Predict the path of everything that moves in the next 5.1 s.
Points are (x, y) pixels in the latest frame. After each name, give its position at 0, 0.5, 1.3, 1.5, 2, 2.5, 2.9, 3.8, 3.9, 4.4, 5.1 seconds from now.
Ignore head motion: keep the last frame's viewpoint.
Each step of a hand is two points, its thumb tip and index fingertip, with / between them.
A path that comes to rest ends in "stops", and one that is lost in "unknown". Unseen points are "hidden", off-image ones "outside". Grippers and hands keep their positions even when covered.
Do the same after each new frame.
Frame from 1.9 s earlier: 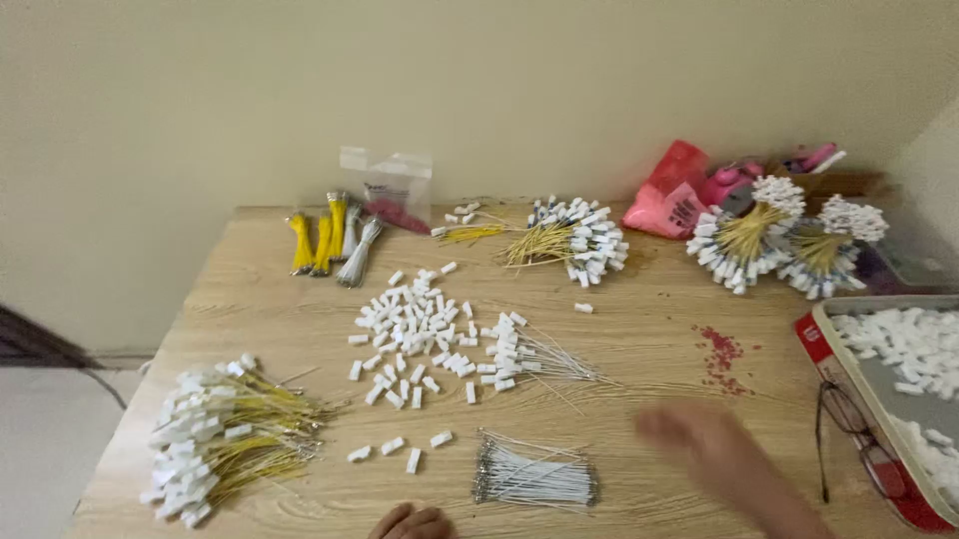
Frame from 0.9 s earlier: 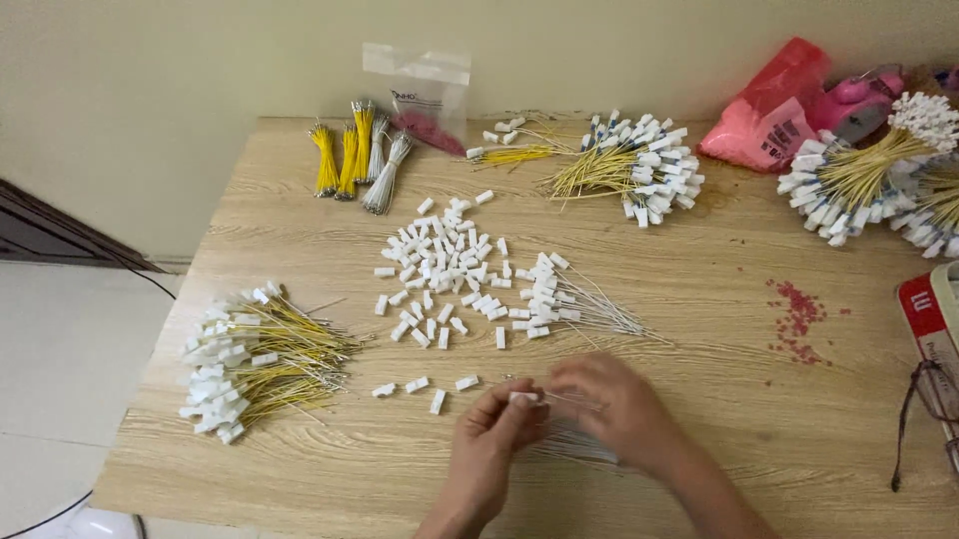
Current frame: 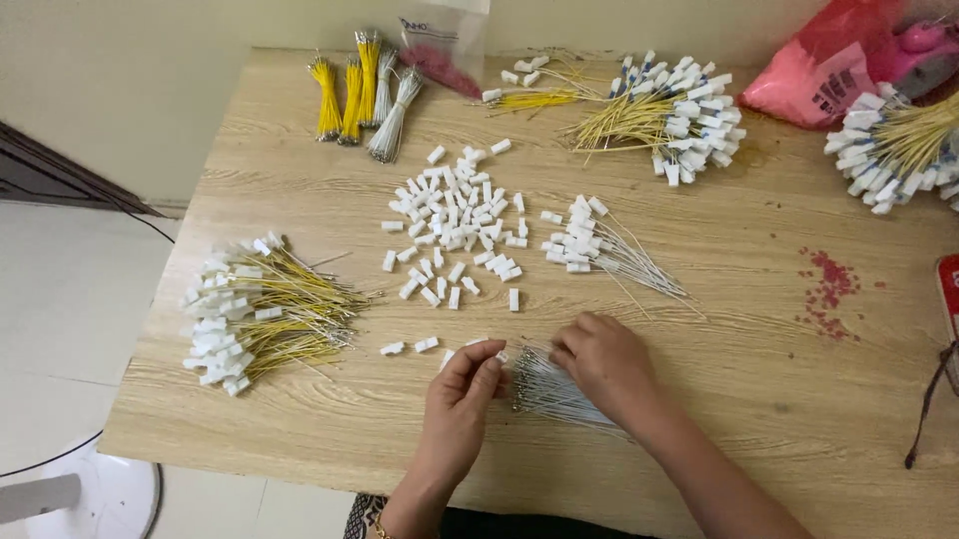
white plastic connector: (501, 356) (513, 349) (545, 348) (553, 347) (553, 346) (547, 368) (553, 321) (566, 293) stops
white plastic connector: (514, 299) (514, 299) (514, 299) (514, 299) (514, 299) (514, 299) (514, 299) (536, 323) (540, 324) (542, 333) (551, 340)
thin white wire with metal terminal: hidden (581, 340) (582, 342) (587, 345) (586, 347) (577, 370) (588, 324) hidden hidden hidden hidden
left hand: (494, 364)/(504, 348) (498, 349)/(509, 344) (543, 345)/(550, 340) (543, 345)/(552, 343) (535, 338)/(548, 336) (532, 364)/(539, 364) (534, 336)/(535, 328) (529, 320)/(533, 306) (527, 321)/(530, 306) (525, 331)/(523, 314) (539, 341)/(535, 325)
right hand: (550, 361)/(561, 354) (584, 346)/(589, 345) (573, 350)/(570, 344) (577, 352)/(575, 346) (567, 357)/(568, 347) (566, 378)/(570, 371) (578, 333)/(580, 333) (583, 340)/(580, 325) (582, 343)/(579, 326) (583, 350)/(583, 333) (575, 351)/(576, 340)

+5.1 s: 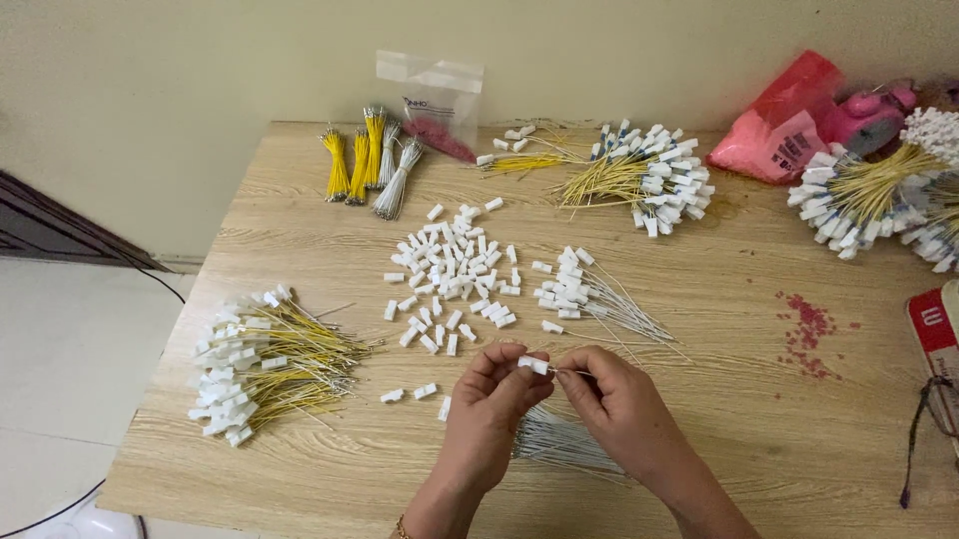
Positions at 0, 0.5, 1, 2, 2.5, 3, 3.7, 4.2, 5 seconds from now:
white plastic connector: hidden hidden hidden (501, 346) (544, 382) (562, 396) (538, 368) (541, 370) (547, 379)
small bunch of white wires: hidden hidden hidden (577, 387) (590, 369) (590, 367) (587, 364) (591, 369) (595, 376)
left hand: (526, 370)/(523, 354) (527, 371)/(525, 357) (510, 328)/(513, 310) (497, 357)/(499, 341) (540, 384)/(543, 372) (556, 397)/(559, 387) (523, 370)/(532, 357) (525, 372)/(536, 362) (533, 380)/(542, 369)
right hand: (560, 378)/(561, 368) (553, 377)/(558, 372) (583, 326)/(588, 318) (577, 393)/(580, 390) (575, 380)/(568, 374) (571, 378)/(564, 379) (576, 374)/(570, 376) (577, 379)/(582, 385) (572, 382)/(583, 388)

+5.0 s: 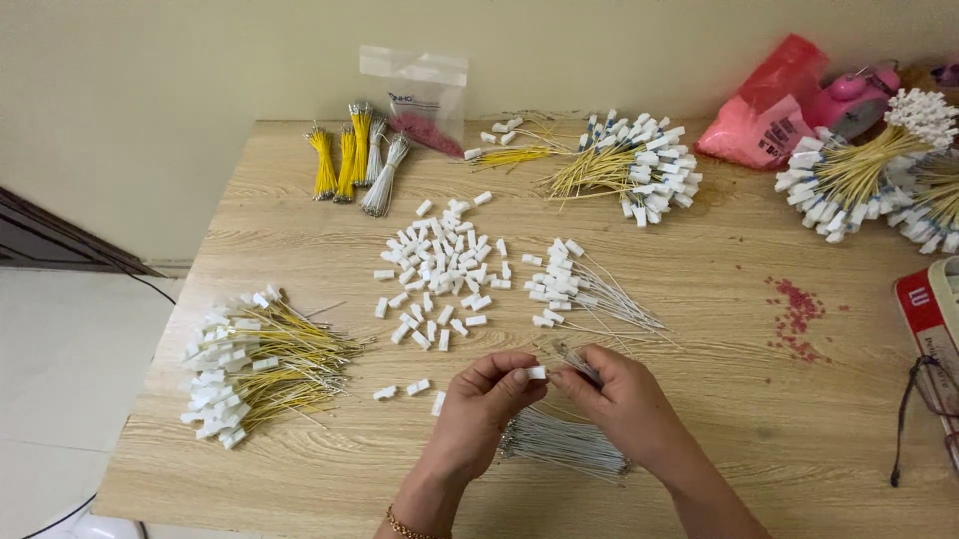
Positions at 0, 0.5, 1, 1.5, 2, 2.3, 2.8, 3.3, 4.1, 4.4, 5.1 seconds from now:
white plastic connector: (535, 373) (536, 377) (545, 368) (547, 327) hidden hidden hidden hidden hidden hidden hidden
white plastic connector: hidden hidden hidden hidden (524, 329) (520, 343) (526, 355) (532, 355) (542, 329) (542, 329) hidden
small bunch of white wires: (581, 368) (573, 375) (573, 366) (600, 309) (594, 326) (586, 350) (590, 359) (589, 354) (596, 311) (617, 281) (590, 347)
left hand: (520, 374)/(529, 362) (521, 376)/(531, 366) (532, 367)/(540, 360) (521, 282)/(507, 272) (524, 330)/(530, 316) (520, 352)/(522, 335) (516, 360)/(528, 343) (522, 359)/(531, 345) (504, 265)/(508, 246) (505, 257)/(504, 257) (518, 342)/(528, 333)
right hand: (558, 375)/(570, 380) (558, 384)/(571, 392) (557, 373)/(559, 373) (591, 317)/(600, 309) (572, 331)/(565, 331) (558, 359)/(551, 350) (564, 365)/(561, 356) (565, 361)/(564, 357) (592, 323)/(594, 322) (611, 299)/(611, 289) (567, 353)/(560, 342)

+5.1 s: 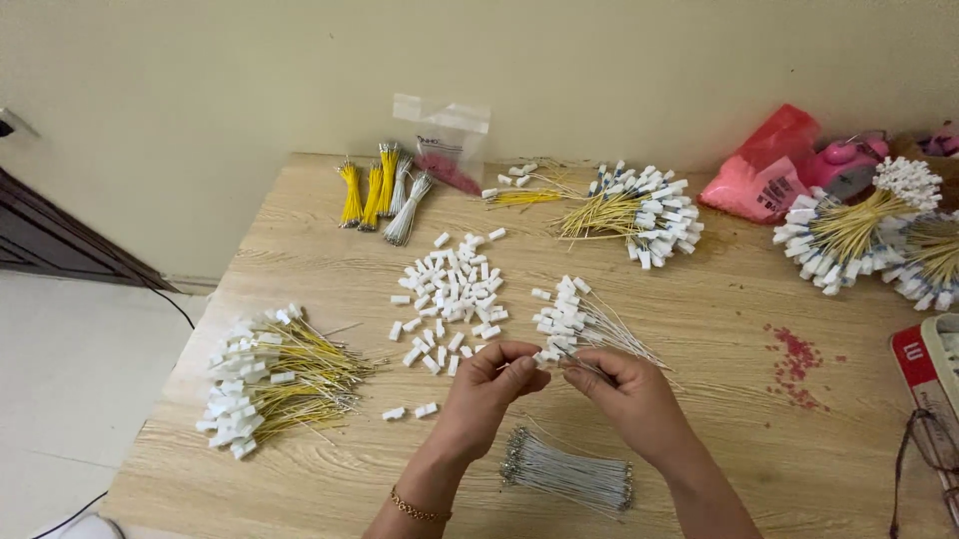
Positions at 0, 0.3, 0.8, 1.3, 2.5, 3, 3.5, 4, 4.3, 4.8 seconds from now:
white plastic connector: (539, 358) (547, 373) (550, 381) (552, 385) hidden hidden hidden hidden hidden hidden
white plastic connector: (496, 234) (496, 234) (496, 234) (496, 234) hidden hidden (545, 354) (548, 364) (552, 365) (553, 372)
small bunch of white wires: (593, 370) (589, 378) (588, 387) (587, 385) (609, 321) (622, 321) (609, 363) (603, 373) (595, 373) (585, 383)
left hand: (527, 361)/(536, 355) (534, 375)/(545, 367) (537, 378)/(549, 374) (541, 381)/(548, 380) (505, 244)/(495, 229) (538, 278)/(545, 269) (529, 344)/(537, 333) (532, 359)/(535, 349) (534, 360)/(536, 353) (537, 367)/(540, 362)
right hand: (572, 374)/(565, 364) (570, 385)/(567, 372) (571, 396)/(567, 374) (568, 392)/(568, 377) (605, 326)/(610, 313) (599, 326)/(595, 329) (584, 370)/(579, 362) (578, 380)/(582, 371) (574, 379)/(576, 368) (568, 388)/(568, 380)

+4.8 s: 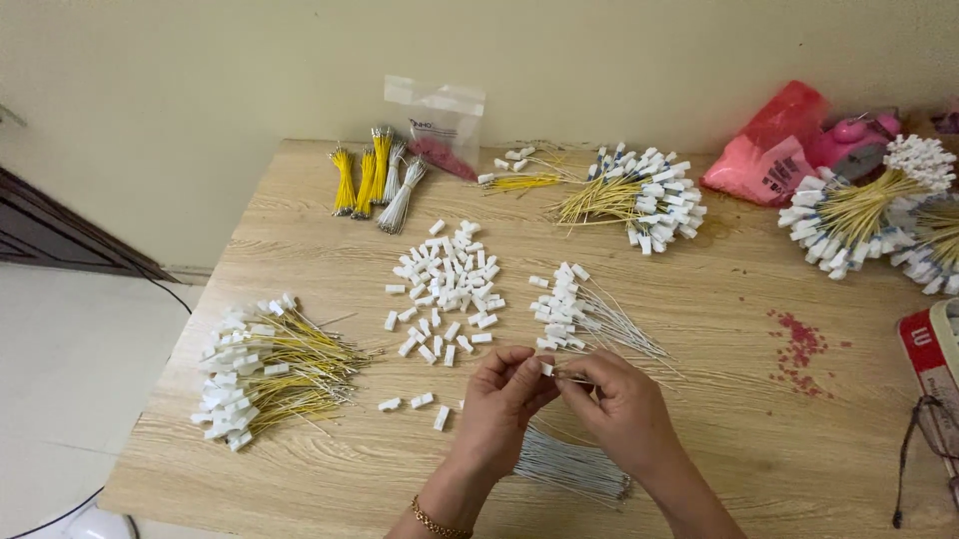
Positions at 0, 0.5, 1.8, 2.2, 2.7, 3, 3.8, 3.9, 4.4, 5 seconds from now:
white plastic connector: hidden hidden hidden hidden (546, 365) (548, 370) (562, 368) (561, 363) (544, 342) hidden
small bunch of white wires: (580, 379) (582, 366) (595, 372) (598, 377) (599, 379) (596, 378) (592, 374) (592, 369) (600, 328) (603, 365)
left hand: (531, 362)/(534, 357) (539, 352)/(539, 346) (552, 367)/(557, 365) (548, 368)/(553, 372) (534, 365)/(543, 353) (538, 370)/(546, 356) (552, 368)/(556, 360) (551, 364)/(555, 354) (496, 306)/(499, 298) (495, 329)/(489, 310)
right hand: (562, 384)/(563, 376) (564, 368)/(567, 363) (573, 378)/(569, 376) (572, 380)/(569, 378) (573, 380)/(571, 376) (570, 380)/(572, 379) (575, 376)/(576, 373) (572, 370)/(574, 371) (592, 334)/(590, 325) (579, 369)/(574, 367)

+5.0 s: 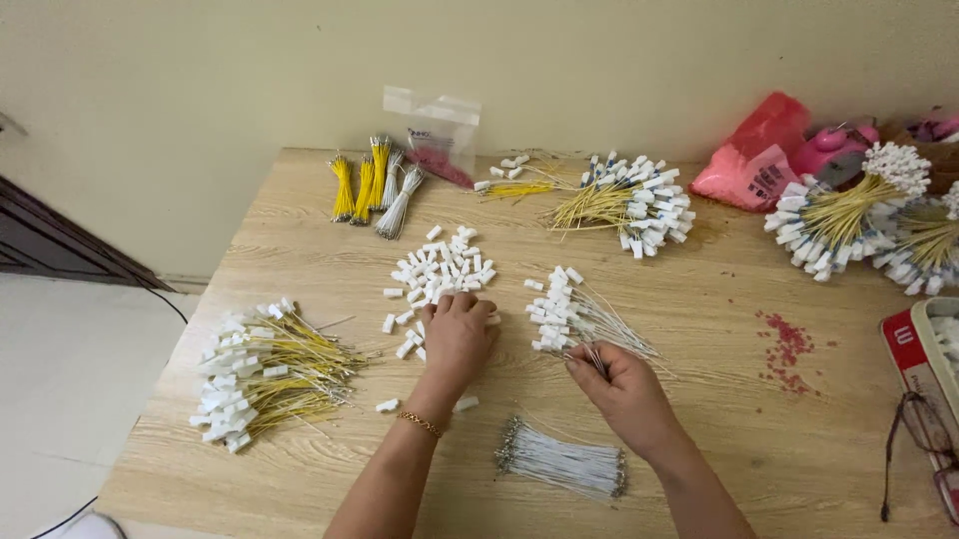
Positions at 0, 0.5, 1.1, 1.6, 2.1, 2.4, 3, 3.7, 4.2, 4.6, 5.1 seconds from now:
white plastic connector: hidden hidden (519, 339) (531, 359) (538, 370) (534, 367) (541, 366) (542, 359) hidden hidden hidden
white plastic connector: hidden hidden hidden hidden hidden hidden hidden hidden hidden (532, 334) (555, 363)
small bunch of white wires: (596, 361) (592, 372) (595, 367) (592, 370) (586, 378) (587, 373) (576, 373) (575, 364) (584, 355) (591, 348) (585, 379)
left hand: (492, 328)/(487, 310) (491, 330)/(489, 314) (520, 347)/(521, 330) (532, 371)/(540, 354) (537, 379)/(546, 363) (536, 376)/(544, 361) (543, 375)/(549, 360) (544, 367)/(552, 355) (484, 323)/(478, 317) (520, 337)/(525, 334) (545, 368)/(550, 359)
right hand: (574, 365)/(569, 364) (570, 382)/(566, 380) (574, 372)/(569, 375) (570, 380)/(570, 375) (562, 385)/(567, 378) (564, 380)/(569, 370) (561, 375)/(569, 369) (561, 367)/(566, 367) (586, 332)/(581, 320) (578, 355)/(574, 359) (561, 382)/(566, 387)

